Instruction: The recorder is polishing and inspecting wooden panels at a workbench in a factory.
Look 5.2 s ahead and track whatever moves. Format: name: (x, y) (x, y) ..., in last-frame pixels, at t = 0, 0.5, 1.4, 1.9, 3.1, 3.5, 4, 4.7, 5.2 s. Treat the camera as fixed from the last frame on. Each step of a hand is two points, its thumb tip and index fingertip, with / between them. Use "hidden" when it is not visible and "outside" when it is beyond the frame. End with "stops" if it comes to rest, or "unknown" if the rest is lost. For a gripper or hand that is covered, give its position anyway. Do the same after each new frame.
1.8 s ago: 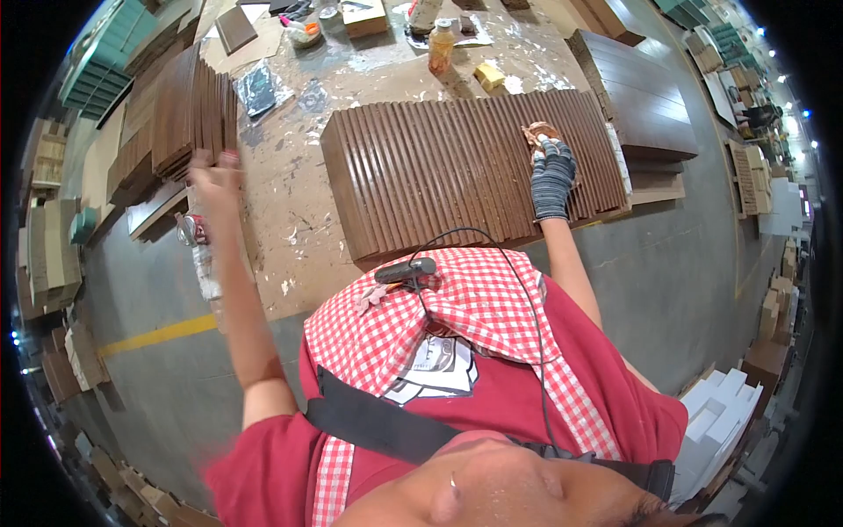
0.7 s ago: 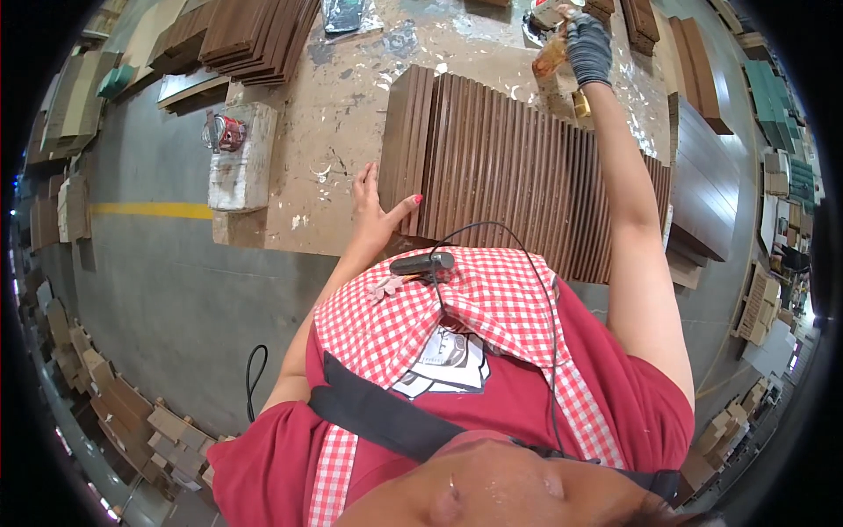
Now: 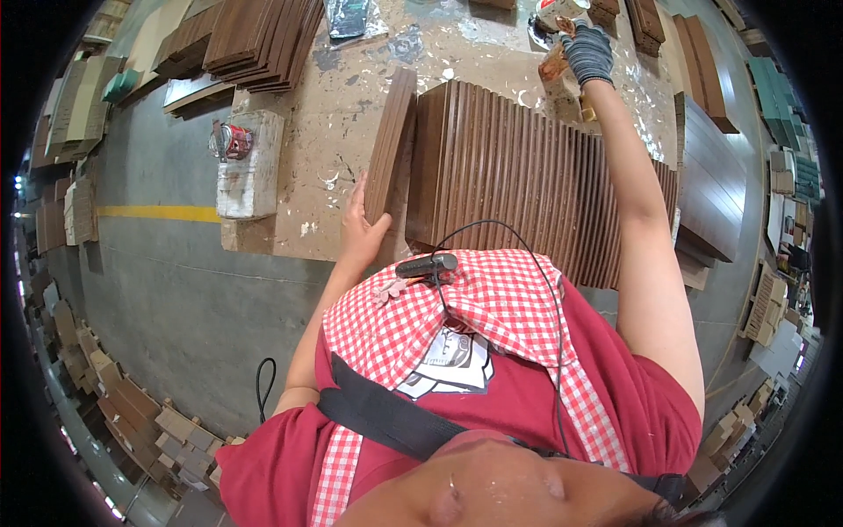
stained polishing rag: (564, 26) (555, 23) (500, 3) (522, 22) (514, 9) (523, 12) (523, 14) (546, 20) (599, 74)
plastic bottle of amber liquid: (553, 61) (547, 57) (502, 42) (520, 60) (512, 47) (520, 50) (517, 52) (526, 48) (590, 27)
brown wooden panels held together: (390, 145) (397, 153) (351, 172) (361, 171) (347, 181) stops
left hand: (387, 216)/(367, 179) (404, 225)/(381, 176) (398, 251)/(353, 199) (385, 208)/(352, 169) (293, 82)/(280, 70) (297, 79)/(286, 66) (301, 88)/(293, 74) (305, 83)/(298, 73) (306, 86)/(295, 80)
right hand: (564, 34)/(577, 23) (554, 27)/(564, 17) (500, 11)/outside (522, 28)/(538, 19) (514, 17)/(529, 4) (524, 17)/(540, 8) (522, 18)/(535, 6) (543, 18)/(558, 12) (594, 45)/(584, 36)

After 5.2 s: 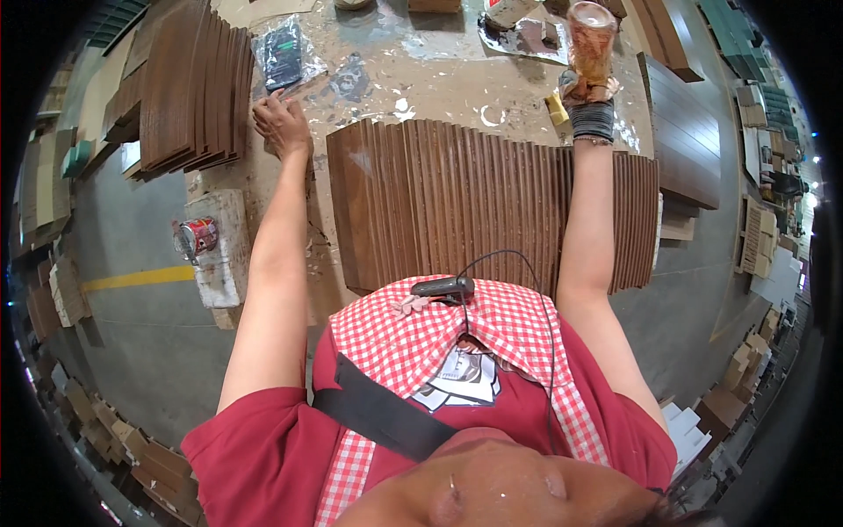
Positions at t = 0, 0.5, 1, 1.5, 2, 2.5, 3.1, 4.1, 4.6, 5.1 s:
stained polishing rag: (597, 92) (597, 48) (612, 90) (502, 26) (505, 22) (506, 22) (504, 24) (502, 25) (502, 25) (559, 37)
plastic bottle of amber liquid: (591, 45) (547, 47) (577, 43) (493, 62) (500, 61) (496, 60) (492, 62) (489, 64) (491, 62) (516, 20)
left hand: (292, 100)/(280, 94) (285, 108)/(274, 102) (292, 102)/(279, 97) (289, 103)/(265, 94) (279, 97)/(261, 88) unknown
right hand: (593, 62)/(584, 53) (609, 40)/(604, 34) (624, 65)/(608, 61) (503, 31)/(516, 22) (514, 36)/(516, 34) (511, 28)/(522, 27) (504, 32)/(517, 27) (498, 30)/(514, 20) (500, 28)/(514, 18) (574, 17)/(563, 19)

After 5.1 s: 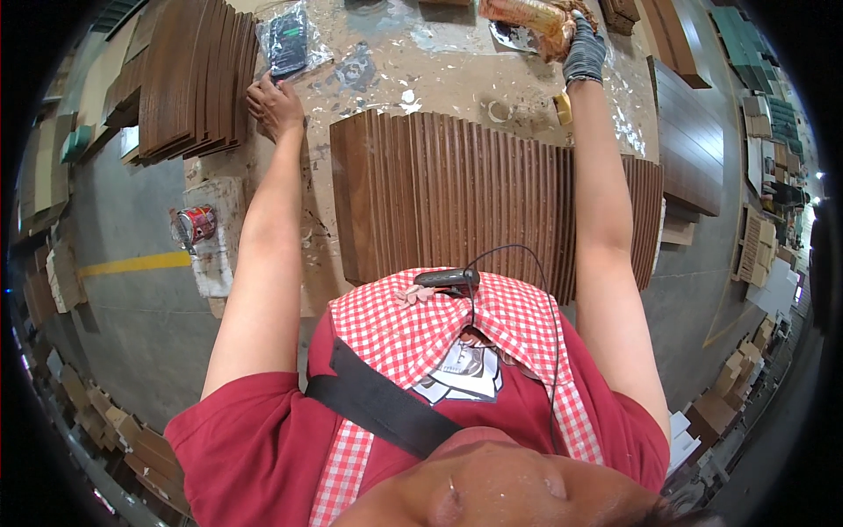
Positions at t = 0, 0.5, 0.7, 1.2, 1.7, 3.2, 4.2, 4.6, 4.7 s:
stained polishing rag: (562, 32) outside outside (516, 55) (483, 104) (484, 99) stops
plastic bottle of amber liquid: (522, 13) (441, 23) (454, 32) (438, 17) stops
left hand: (282, 81)/(269, 75) (259, 107)/(246, 101) (271, 94)/(258, 85) (271, 97)/(263, 84) (260, 105)/(251, 94) (263, 92)/(257, 76) (258, 92)/(255, 86) stops
right hand: (578, 13)/(567, 14) outside (461, 3)/(470, 2) (509, 52)/(516, 49) (488, 117)/(496, 105) (489, 113)/(498, 98) stops

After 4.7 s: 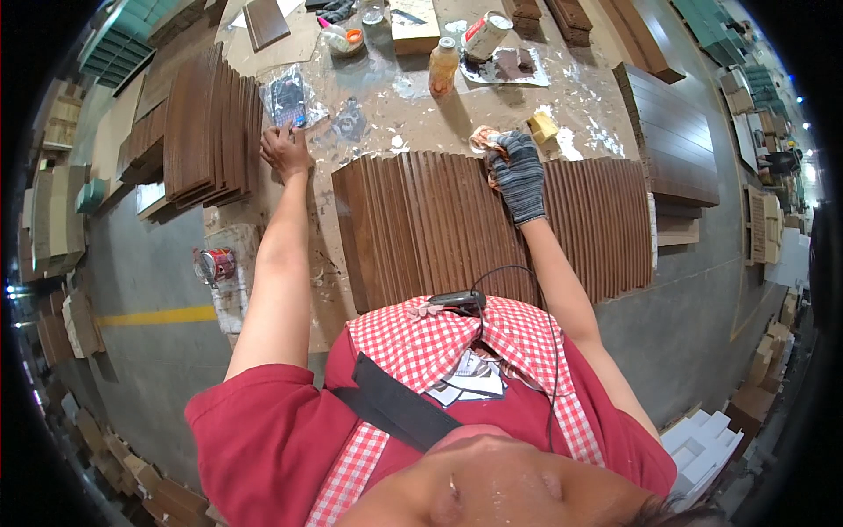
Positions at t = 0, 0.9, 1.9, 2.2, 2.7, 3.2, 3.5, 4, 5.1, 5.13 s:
stained polishing rag: (485, 140) (491, 135) (485, 141) (493, 137) (496, 140) (495, 130) (490, 132) (487, 129) (423, 182) (424, 180)
brown wooden panels held together: (350, 237) (350, 237) (350, 237) (350, 237) (375, 227) (378, 218) (380, 223) (354, 217) (478, 173) (478, 173)
left hand: (295, 130)/(289, 123) (326, 148)/(313, 136) (288, 134)/(280, 124) (292, 125)/(284, 115) (390, 244)/(352, 226) (397, 251)/(357, 242) (398, 255)/(359, 246) (360, 255)/(338, 244) (429, 220)/(427, 203) (424, 224)/(421, 208)
right hand: (491, 153)/(498, 142) (494, 146)/(498, 133) (496, 155)/(498, 143) (501, 151)/(504, 138) (500, 151)/(504, 139) (497, 138)/(508, 120) (495, 143)/(503, 126) (489, 138)/(497, 122) (429, 189)/(426, 172) (431, 187)/(429, 171)

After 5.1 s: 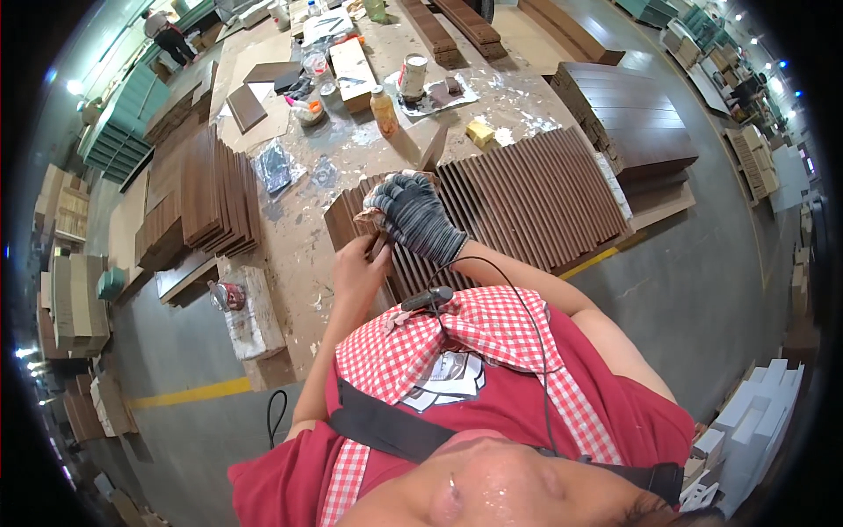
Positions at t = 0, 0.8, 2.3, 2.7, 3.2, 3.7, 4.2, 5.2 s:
stained polishing rag: (374, 208) (394, 191) (405, 140) (468, 147) (517, 166) (530, 168) stops
brown wooden panels held together: (410, 184) (411, 217) (406, 221) (449, 230) (466, 229) stops
left hand: (386, 249)/(382, 236) (390, 269)/(385, 264) (396, 282)/(386, 258) (365, 266)/(365, 244) (251, 205)/(244, 196) (245, 202)/(239, 192) (254, 197)/(247, 187) (259, 200)/(253, 187)
right hand: (382, 213)/(377, 200) (398, 190)/(406, 188) (410, 145)/(413, 133) (473, 162)/(476, 145) (527, 168)/(531, 155) (544, 170)/(550, 158) stops

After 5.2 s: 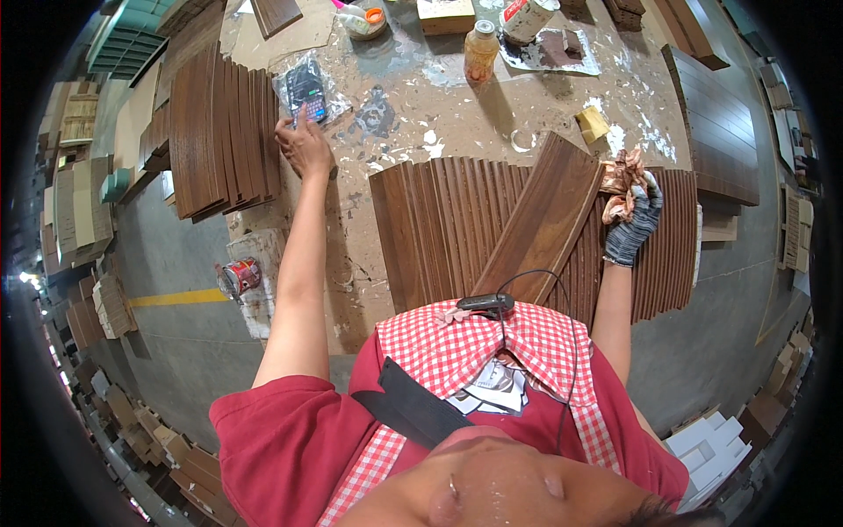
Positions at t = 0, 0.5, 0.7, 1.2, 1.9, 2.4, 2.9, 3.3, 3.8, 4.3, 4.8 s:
left hand: (311, 124)/(306, 108) (303, 121)/(294, 110) (302, 122)/(296, 112) (303, 127)/(296, 116) (305, 129)/(299, 116) (306, 127)/(301, 113) (313, 138)/(306, 125) (310, 139)/(305, 125) (304, 139)/(294, 125) (308, 131)/(301, 118) (302, 128)/(294, 114)

